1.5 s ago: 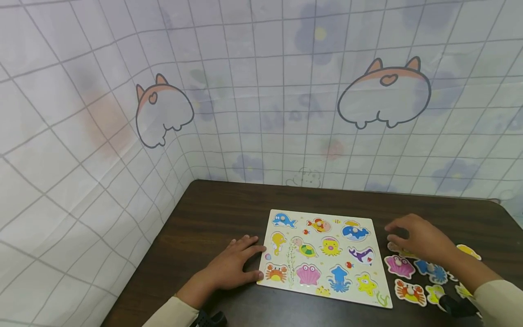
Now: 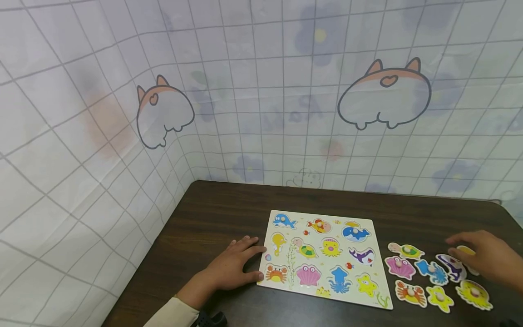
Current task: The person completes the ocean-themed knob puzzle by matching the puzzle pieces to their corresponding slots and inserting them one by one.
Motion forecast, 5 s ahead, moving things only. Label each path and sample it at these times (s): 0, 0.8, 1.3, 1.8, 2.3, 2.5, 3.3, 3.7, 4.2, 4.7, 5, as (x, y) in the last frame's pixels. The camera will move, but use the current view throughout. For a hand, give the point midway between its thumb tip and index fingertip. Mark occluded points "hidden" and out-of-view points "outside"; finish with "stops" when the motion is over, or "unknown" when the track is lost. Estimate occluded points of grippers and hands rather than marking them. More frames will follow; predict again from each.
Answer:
yellow seahorse puzzle piece: (468, 258) (468, 258) (467, 257) (452, 247) (435, 242) (427, 241) (404, 239) (387, 239) (374, 237) (359, 237) (352, 238)
right hand: (439, 245) (458, 252) (456, 251) (442, 246) (425, 244) (417, 244) (393, 240) (378, 239) (366, 237) (352, 237) (346, 237)

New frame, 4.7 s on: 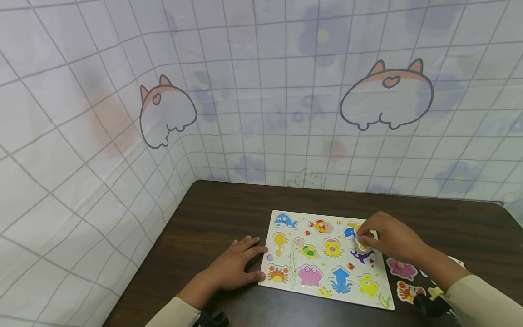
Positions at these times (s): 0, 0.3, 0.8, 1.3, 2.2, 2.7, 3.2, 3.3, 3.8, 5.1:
yellow seahorse puzzle piece: (360, 238) (354, 238) (340, 238) (328, 238) (312, 240) (302, 242) (294, 243) (292, 243) (286, 244) (278, 243)
right hand: (354, 238) (347, 237) (334, 236) (323, 237) (306, 237) (297, 238) (289, 238) (287, 238) (281, 239) (276, 241)

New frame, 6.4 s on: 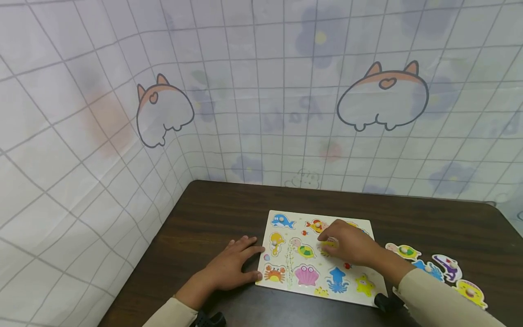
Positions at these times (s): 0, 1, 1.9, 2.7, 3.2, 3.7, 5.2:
green turtle puzzle piece with pink head: (404, 251) (404, 251) (404, 251) (402, 251) (400, 247) (389, 244) (336, 244)
right hand: (317, 243) (352, 242) (379, 245) (392, 250) (393, 247) (381, 244) (329, 243)

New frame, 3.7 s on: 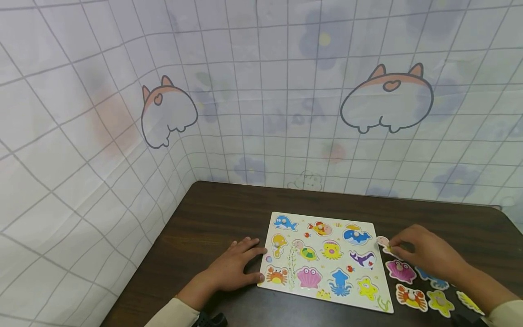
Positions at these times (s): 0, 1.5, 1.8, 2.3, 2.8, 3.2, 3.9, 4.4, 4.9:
green turtle puzzle piece with pink head: (392, 247) (339, 247) (331, 247) (318, 247) (310, 249) (306, 250) stops
right hand: (384, 247) (332, 245) (325, 246) (313, 246) (305, 247) (301, 248) (300, 249) (311, 248) (333, 248)

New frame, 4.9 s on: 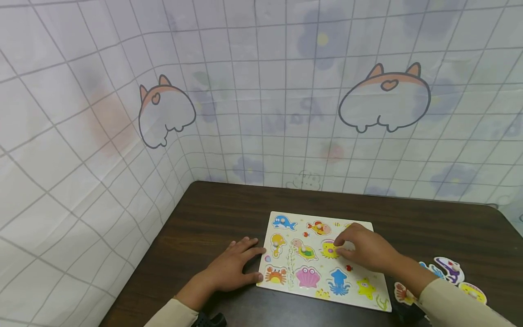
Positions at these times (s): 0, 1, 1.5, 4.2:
right hand: (331, 248) (372, 252) (393, 256) unknown

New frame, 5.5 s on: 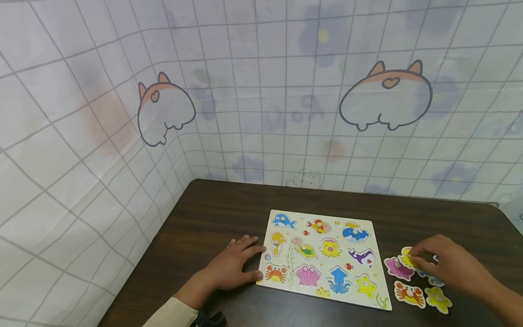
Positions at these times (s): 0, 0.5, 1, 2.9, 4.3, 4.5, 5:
yellow octopus puzzle piece: (413, 259) (394, 255) (379, 253) (332, 247) stops
right hand: (404, 258) (386, 253) (371, 250) (328, 245) (335, 242) (343, 244) (364, 246)

